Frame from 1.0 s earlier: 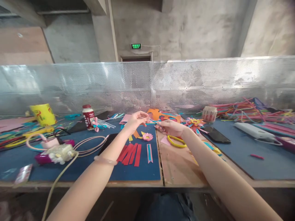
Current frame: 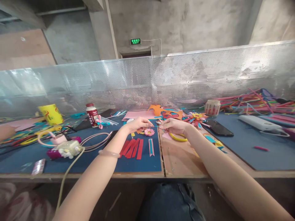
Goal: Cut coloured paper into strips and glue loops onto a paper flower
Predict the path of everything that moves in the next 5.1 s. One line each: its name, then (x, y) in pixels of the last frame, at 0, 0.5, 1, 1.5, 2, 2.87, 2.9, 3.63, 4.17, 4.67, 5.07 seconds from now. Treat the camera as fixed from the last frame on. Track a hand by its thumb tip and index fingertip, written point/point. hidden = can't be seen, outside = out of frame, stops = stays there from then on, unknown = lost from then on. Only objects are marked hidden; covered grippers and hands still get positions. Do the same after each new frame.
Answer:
thin blue paper sliver: (154, 125) (155, 125) (156, 119) (156, 118) (157, 118) hidden hidden hidden hidden hidden hidden
left hand: (152, 126)/(152, 128) (153, 128)/(153, 128) (155, 120)/(154, 120) (155, 118)/(153, 118) (156, 120)/(155, 119) (136, 123)/(135, 120) (134, 124)/(133, 122) (132, 129)/(127, 130) (135, 121)/(133, 125) (136, 123)/(135, 126) (137, 123)/(136, 127)
right hand: (161, 129)/(160, 129) (158, 125)/(157, 126) (157, 118)/(157, 119) (157, 115)/(157, 116) (157, 116)/(157, 117) (162, 115)/(159, 118) (163, 115)/(160, 118) (181, 114)/(184, 114) (172, 111)/(173, 111) (153, 112)/(153, 110) (162, 118)/(162, 116)

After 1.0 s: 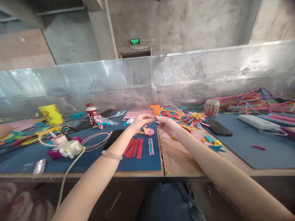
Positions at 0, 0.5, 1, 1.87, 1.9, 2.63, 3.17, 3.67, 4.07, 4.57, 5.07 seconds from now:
left hand: (154, 120)/(153, 120) (155, 118)/(153, 118) (156, 119)/(154, 119) (136, 122)/(135, 120) (134, 124)/(133, 122) (132, 129)/(127, 130) (135, 120)/(133, 124) (136, 122)/(135, 126) stops
right hand: (157, 118)/(157, 119) (157, 115)/(156, 116) (157, 116)/(157, 117) (162, 115)/(159, 118) (163, 114)/(159, 118) (180, 113)/(183, 114) (172, 111)/(173, 110) (153, 112)/(153, 110) (162, 118)/(162, 116) (164, 119)/(163, 116) (165, 116)/(164, 114)

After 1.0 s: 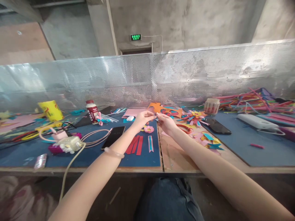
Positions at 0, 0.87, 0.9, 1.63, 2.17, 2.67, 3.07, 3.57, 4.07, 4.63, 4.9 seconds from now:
orange paper sheet with cut-outs: (163, 109) (163, 109) (163, 109) (163, 109) (163, 109) (163, 109) (163, 109) (163, 109) (163, 109) (165, 108) (172, 111)
blue paper sheet offcut: hidden hidden hidden hidden hidden hidden hidden hidden hidden (167, 103) (166, 109)
left hand: (156, 117)/(154, 117) (136, 120)/(134, 117) (134, 121)/(133, 119) (132, 126)/(127, 127) (135, 118)/(132, 122) (136, 120)/(135, 123) (137, 120)/(135, 124) stops
right hand: (157, 114)/(157, 115) (162, 112)/(159, 116) (162, 112)/(159, 116) (180, 111)/(183, 112) (171, 109)/(173, 108) (153, 110)/(153, 108) (161, 116)/(162, 113) (163, 116)/(163, 114) (164, 114)/(164, 112) (173, 94)/(173, 94) (169, 99)/(168, 100)

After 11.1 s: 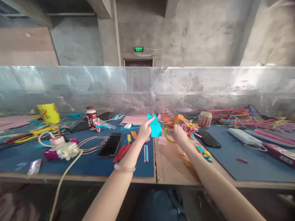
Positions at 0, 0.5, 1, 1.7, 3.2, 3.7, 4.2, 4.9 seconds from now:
yellow and red handled scissors: (170, 132) (172, 125) (171, 124) (170, 126) (168, 131) (168, 132) (168, 131) (185, 119)
blue paper sheet offcut: (155, 126) (152, 125) (152, 126) (150, 125) (151, 122) (151, 123) (151, 121) (162, 125)
left hand: (153, 124)/(156, 117) (154, 125)/(149, 113) (152, 123)/(153, 125) (151, 124)/(151, 125) (154, 123)/(152, 122) stops
right hand: (169, 131)/(172, 128) (172, 128)/(171, 129) (171, 126)/(169, 128) (169, 129)/(170, 133) (169, 137)/(166, 136) (168, 137)/(167, 137) (167, 136)/(169, 136) (181, 119)/(182, 122)

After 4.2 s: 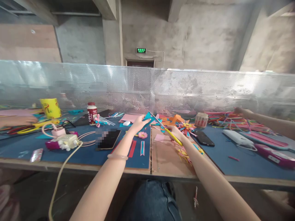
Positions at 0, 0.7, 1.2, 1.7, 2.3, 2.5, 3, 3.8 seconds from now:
yellow and red handled scissors: (165, 128) (182, 118) (178, 121) (185, 120) (172, 122) (168, 122) (170, 120) (164, 123)
blue paper sheet offcut: (149, 119) (160, 123) (166, 126) (166, 126) (166, 126) (166, 126) (166, 126) hidden
wide blue paper strip: (162, 128) (162, 128) (168, 133) (162, 119) (144, 122) (143, 121) (141, 119) (131, 124)
right hand: (164, 133)/(165, 133) (177, 117)/(179, 120) (174, 120)/(177, 123) (181, 116)/(182, 120) (171, 121)/(176, 125) (166, 124)/(171, 126) (168, 123)/(172, 126) (162, 128)/(162, 129)

